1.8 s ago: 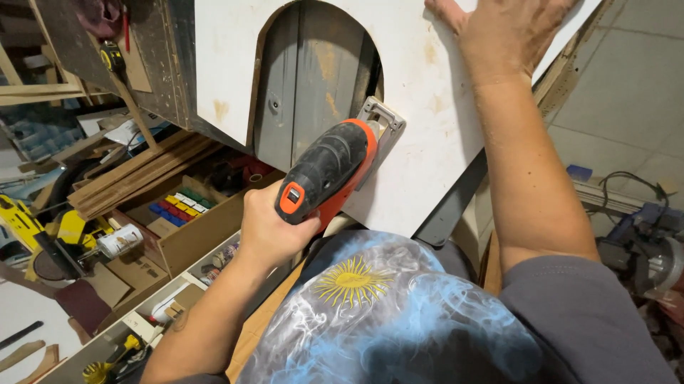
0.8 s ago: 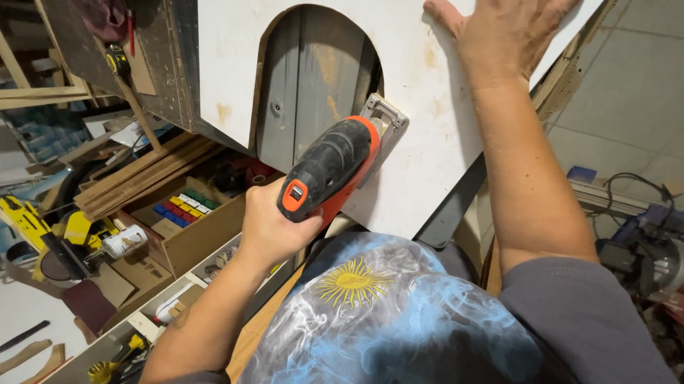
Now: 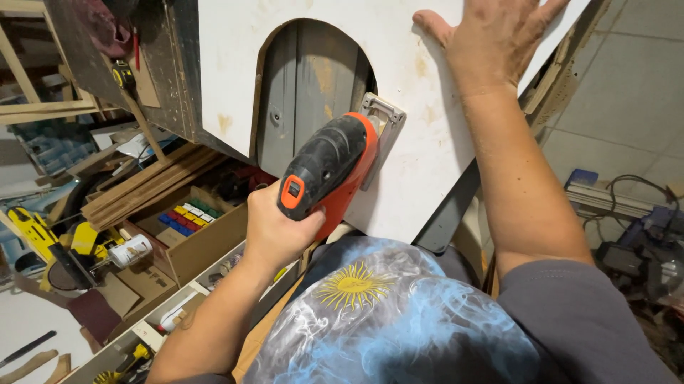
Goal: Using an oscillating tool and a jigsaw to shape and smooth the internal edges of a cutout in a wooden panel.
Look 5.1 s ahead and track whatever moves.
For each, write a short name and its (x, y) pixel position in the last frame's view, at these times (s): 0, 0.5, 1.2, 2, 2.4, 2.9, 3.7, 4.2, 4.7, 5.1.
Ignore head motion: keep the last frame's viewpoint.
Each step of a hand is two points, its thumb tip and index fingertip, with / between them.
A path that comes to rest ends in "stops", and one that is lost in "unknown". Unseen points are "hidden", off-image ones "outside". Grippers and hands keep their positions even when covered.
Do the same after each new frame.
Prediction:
orange and black jigsaw: (333, 165) (284, 186) (208, 211) (189, 207) (188, 217) (211, 237) (180, 201) (183, 199) (182, 213) (196, 205)
white wooden panel with arched cutout: (419, 102) (419, 102) (419, 102) (419, 102) (419, 102) (419, 102) (419, 102) (419, 102) (419, 109) (427, 125)
left hand: (313, 213)/(290, 215) (287, 224)/(270, 225) (222, 244)/(204, 255) (195, 235)/(181, 238) (195, 239)/(182, 247) (222, 261)/(209, 265) (186, 227)/(173, 230) (187, 222)/(175, 224) (186, 233)/(173, 232) (170, 220)/(171, 206)
right hand: (417, 15)/outside (426, 12)/outside (407, 134)/(413, 122) (367, 169)/(379, 137) (368, 151)/(384, 114) (363, 157)/(374, 119) (345, 188)/(357, 170) (346, 184)/(357, 160) (387, 194)/(419, 181) (403, 221)/(443, 212)

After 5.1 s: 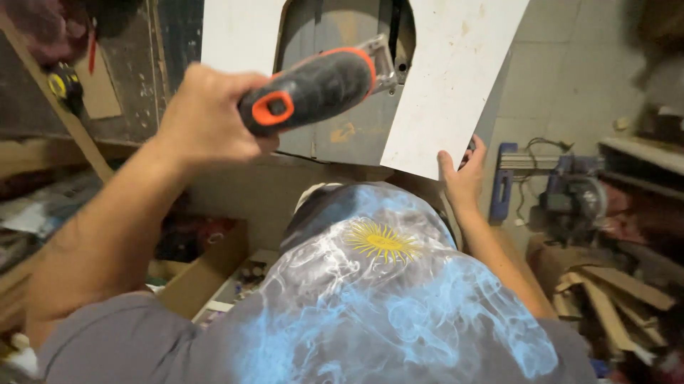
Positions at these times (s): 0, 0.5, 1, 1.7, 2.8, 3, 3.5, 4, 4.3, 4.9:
orange and black jigsaw: (318, 90) (307, 79) (160, 109) (130, 120) (138, 85) (131, 89) stops
white wooden panel with arched cutout: (460, 45) (448, 81) (447, 83) (452, 36) (439, 81) (444, 80) (447, 77) (445, 80) (444, 82) (449, 73)
left hand: (267, 134)/(271, 113) (264, 111)/(254, 93) (138, 146)/(132, 131) (109, 158)/(118, 143) (118, 111)/(133, 132) (98, 117)/(109, 131) (340, 140)/(342, 129) (374, 158)/(377, 148) (375, 158)/(377, 150) (376, 151)/(376, 145)
right hand: (443, 155)/(473, 138) (438, 163)/(462, 160) (410, 166)/(455, 155) (419, 164)/(461, 148) (410, 167)/(455, 154) (411, 169)/(468, 154) (419, 165)/(441, 165) (428, 177)/(433, 180) stops

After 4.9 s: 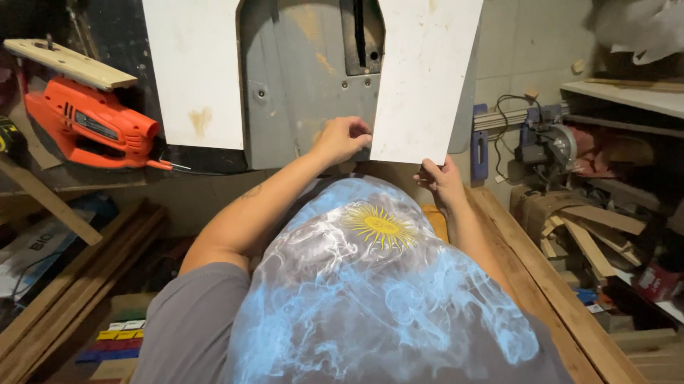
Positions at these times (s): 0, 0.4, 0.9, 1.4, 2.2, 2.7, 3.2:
white wooden panel with arched cutout: (430, 45) (431, 42) (433, 34) (431, 31) (414, 34) stops
left hand: (369, 139)/(367, 133) (368, 133)/(368, 124) (386, 115)/(382, 80) (395, 68)/(382, 27) (369, 108)/(363, 78) (213, 114)/(191, 93) (187, 147)/(189, 139)
right hand: (422, 159)/(429, 157) (423, 158)/(429, 156) (426, 157)/(446, 138) (425, 156)/(440, 139) (404, 157)/(423, 127) outside outside

